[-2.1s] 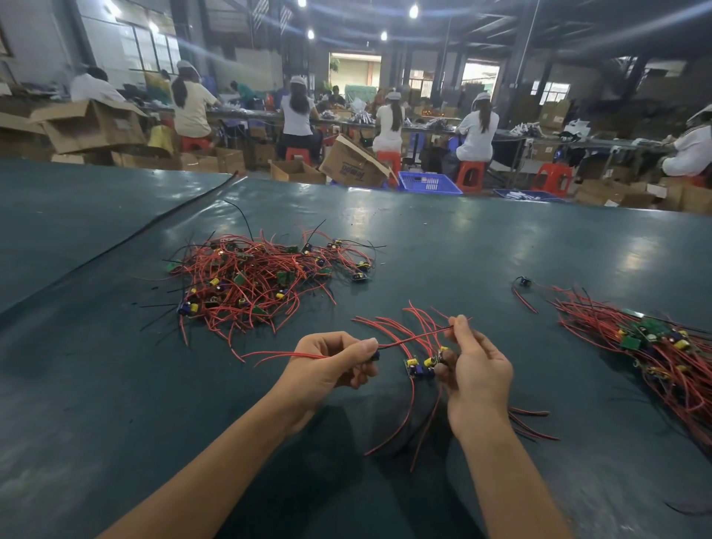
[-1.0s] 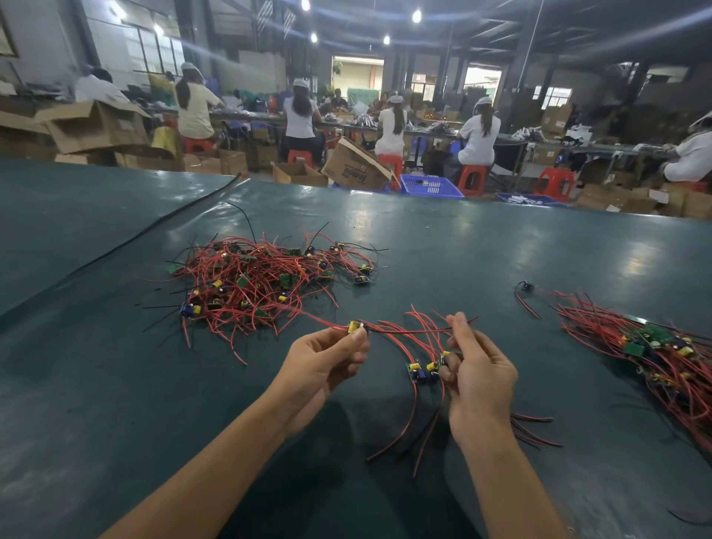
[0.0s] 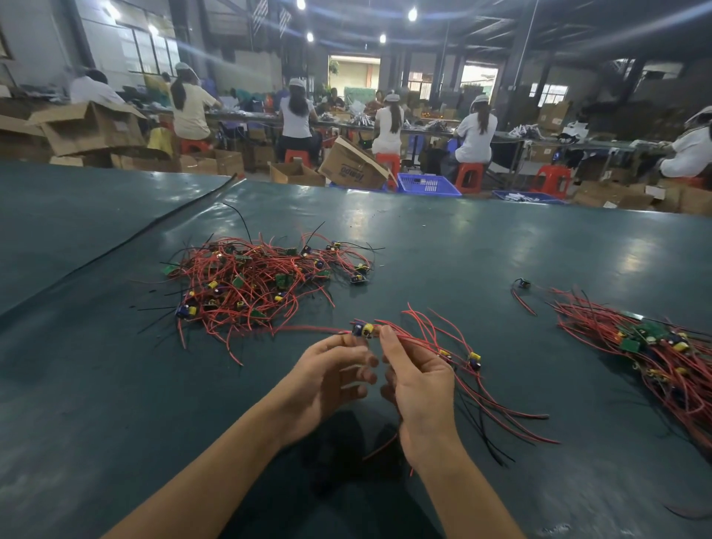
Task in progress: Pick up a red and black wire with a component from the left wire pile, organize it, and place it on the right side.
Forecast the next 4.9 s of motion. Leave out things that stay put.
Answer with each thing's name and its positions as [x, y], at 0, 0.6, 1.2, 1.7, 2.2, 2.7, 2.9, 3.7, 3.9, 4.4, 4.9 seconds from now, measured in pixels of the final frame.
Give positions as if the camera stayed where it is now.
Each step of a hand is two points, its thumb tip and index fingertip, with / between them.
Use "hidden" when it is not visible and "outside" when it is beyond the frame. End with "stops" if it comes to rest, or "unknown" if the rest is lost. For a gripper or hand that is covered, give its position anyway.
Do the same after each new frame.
small circuit board with red and black wires: [364, 330] [358, 340] [361, 339] [349, 341] [421, 363] [429, 367] [428, 365] hidden hidden hidden hidden
small circuit board with red and black wires: hidden hidden hidden hidden hidden hidden hidden [270, 317] [274, 319] [305, 322] [337, 334]
left hand: [373, 353]/[369, 352] [361, 326]/[363, 367] [372, 331]/[372, 375] [369, 333]/[368, 368] [300, 331]/[294, 307] [271, 333]/[259, 308] [264, 330]/[256, 318] [277, 337]/[261, 317] [277, 333]/[270, 321] [304, 323]/[309, 308] [320, 314]/[328, 305]
right hand: [378, 329]/[369, 334] [433, 314]/[426, 319] [382, 324]/[370, 342] [385, 319]/[369, 339] [430, 324]/[415, 349] [405, 355]/[430, 313] [403, 348]/[426, 313] [395, 341]/[403, 316] [394, 342]/[402, 317] [389, 342]/[396, 319] [364, 356]/[376, 324]

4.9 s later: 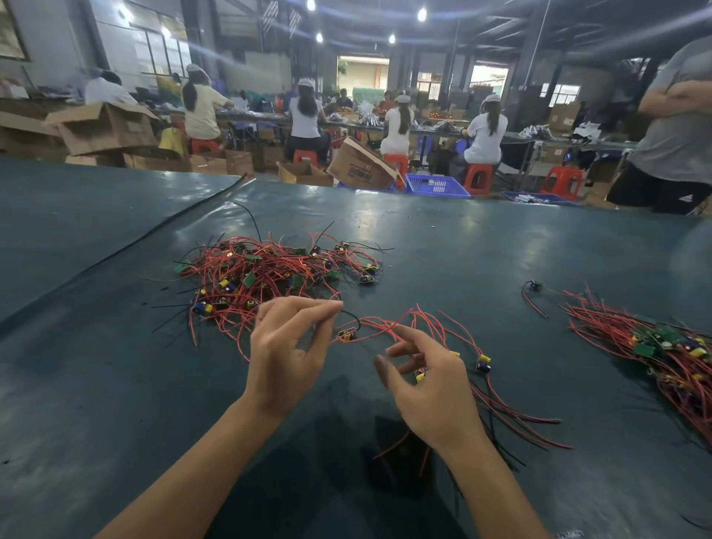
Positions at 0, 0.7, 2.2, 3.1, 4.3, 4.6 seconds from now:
small circuit board with red and black wires: [347, 333] [388, 356] [385, 357] [383, 353] [369, 348] [383, 333]
left hand: [331, 313]/[339, 305] [345, 318]/[331, 325] [391, 354]/[389, 357] [387, 350]/[386, 355] [373, 335]/[374, 346] [391, 370]/[383, 356]
right hand: [374, 356]/[386, 324] [400, 327]/[394, 349] [387, 339]/[381, 346] [382, 330]/[370, 351] [375, 334]/[367, 348] [398, 328]/[390, 341]

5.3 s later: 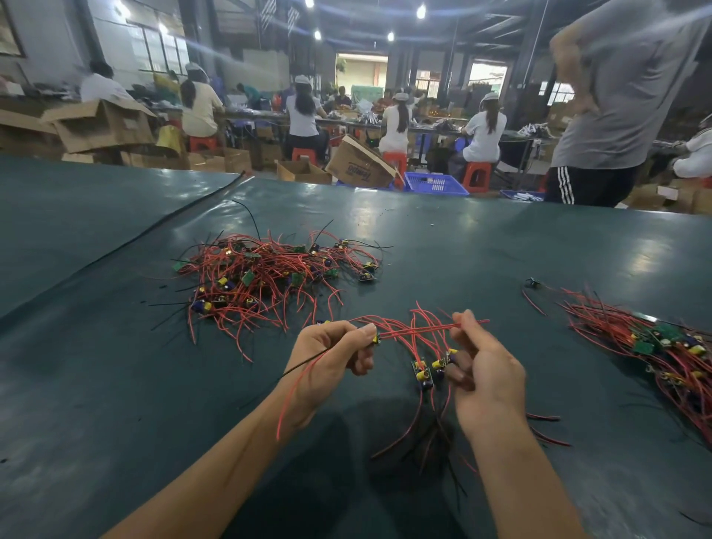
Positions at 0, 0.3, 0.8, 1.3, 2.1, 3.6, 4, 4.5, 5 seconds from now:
small circuit board with red and black wires: [373, 338] [366, 332] [371, 342] [366, 335] [452, 359] hidden hidden hidden hidden
small circuit board with red and black wires: [324, 325] [324, 325] [324, 325] [324, 325] [325, 327] [384, 343] [384, 337] [372, 335] [380, 336]
left hand: [376, 327]/[371, 356] [380, 325]/[366, 351] [375, 332]/[373, 360] [381, 336]/[373, 347] [346, 345]/[344, 324] [372, 332]/[367, 319] [392, 330]/[394, 345] [372, 319]/[374, 334] [380, 328]/[383, 335]
right hand: [456, 313]/[450, 319] [418, 309]/[406, 340] [458, 314]/[447, 320] [379, 325]/[363, 340] [461, 304]/[447, 322] [394, 327]/[387, 336] [387, 328]/[374, 331] [450, 318]/[445, 320] [389, 326]/[381, 339]

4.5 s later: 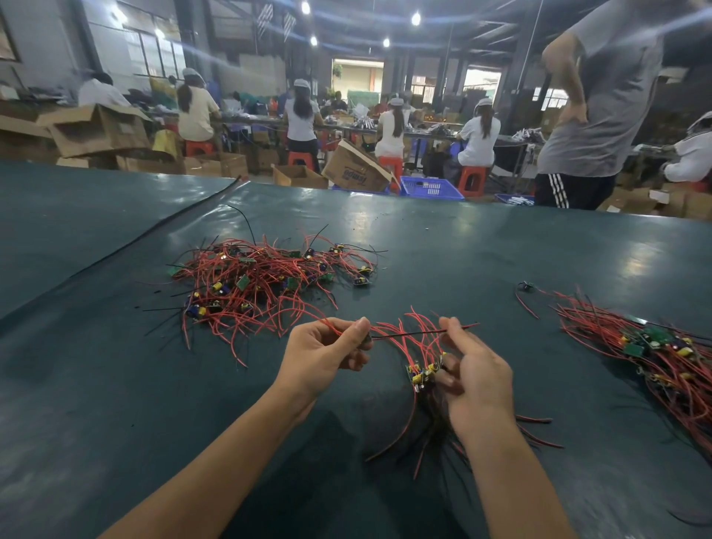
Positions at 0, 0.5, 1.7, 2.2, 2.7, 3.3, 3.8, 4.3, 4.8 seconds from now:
small circuit board with red and black wires: [365, 339] [373, 340] [362, 347] [369, 347] [371, 344] [375, 347] [381, 348] [380, 351] [437, 364]
left hand: [365, 323]/[367, 337] [373, 332]/[376, 339] [377, 330]/[371, 360] [396, 339]/[389, 366] [376, 319]/[375, 367] [380, 331]/[387, 373] [380, 330]/[381, 372] [404, 350]/[401, 367] [320, 337]/[311, 313]
right hand: [443, 322]/[438, 324] [383, 329]/[374, 342] [375, 328]/[359, 356] [393, 329]/[382, 367] [455, 316]/[441, 320] [387, 326]/[369, 343] [480, 309]/[465, 309] [396, 326]/[382, 343] [419, 347]/[421, 336]

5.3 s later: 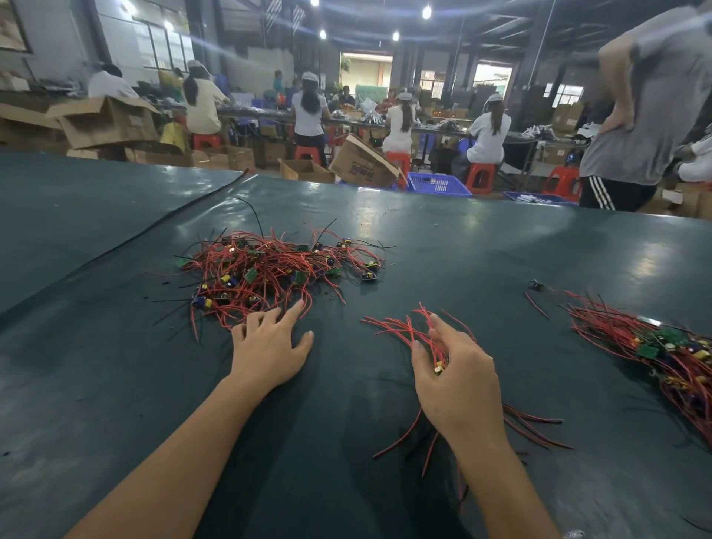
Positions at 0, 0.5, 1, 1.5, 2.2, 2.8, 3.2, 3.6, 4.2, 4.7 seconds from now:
small circuit board with red and black wires: [300, 278] [300, 278] [297, 276] [421, 340] [422, 328] [381, 351] [373, 350] [369, 347] [378, 352] [387, 353]
left hand: [310, 326]/[298, 292] [292, 302]/[299, 292] [300, 302]/[297, 283] [393, 360]/[409, 329] [392, 343]/[390, 308] [381, 324]/[382, 370] [394, 335]/[393, 369] [395, 347]/[379, 384] [391, 341]/[393, 383] [401, 340]/[377, 390]
right hand: [415, 341]/[429, 311] [391, 344]/[400, 317] [389, 344]/[397, 319] [428, 313]/[396, 327] [430, 311]/[407, 316] [392, 322]/[362, 365] [383, 332]/[369, 340] [459, 321]/[449, 324] [387, 329]/[374, 351] [469, 318]/[453, 324]

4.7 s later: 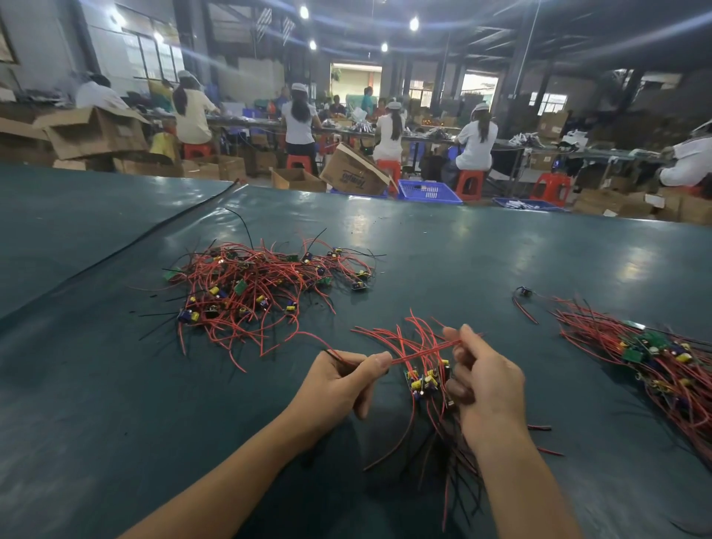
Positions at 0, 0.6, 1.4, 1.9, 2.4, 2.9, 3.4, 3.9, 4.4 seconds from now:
small circuit board with red and black wires: [376, 365] [322, 329] [384, 348] [372, 351] [364, 356] [367, 358] [357, 337] [413, 352] [429, 377]
left hand: [389, 352]/[366, 403] [324, 310]/[328, 348] [400, 374]/[394, 378] [385, 340]/[378, 373] [376, 346]/[365, 379] [382, 354]/[367, 384] [371, 327]/[366, 368] [383, 385]/[380, 379] [288, 343]/[266, 320]
right hand: [458, 328]/[441, 334] [436, 307]/[391, 329] [410, 324]/[390, 328] [387, 332]/[371, 350] [456, 317]/[438, 326] [413, 324]/[395, 334] [399, 326]/[383, 350] [420, 336]/[407, 347] [414, 356]/[414, 355]

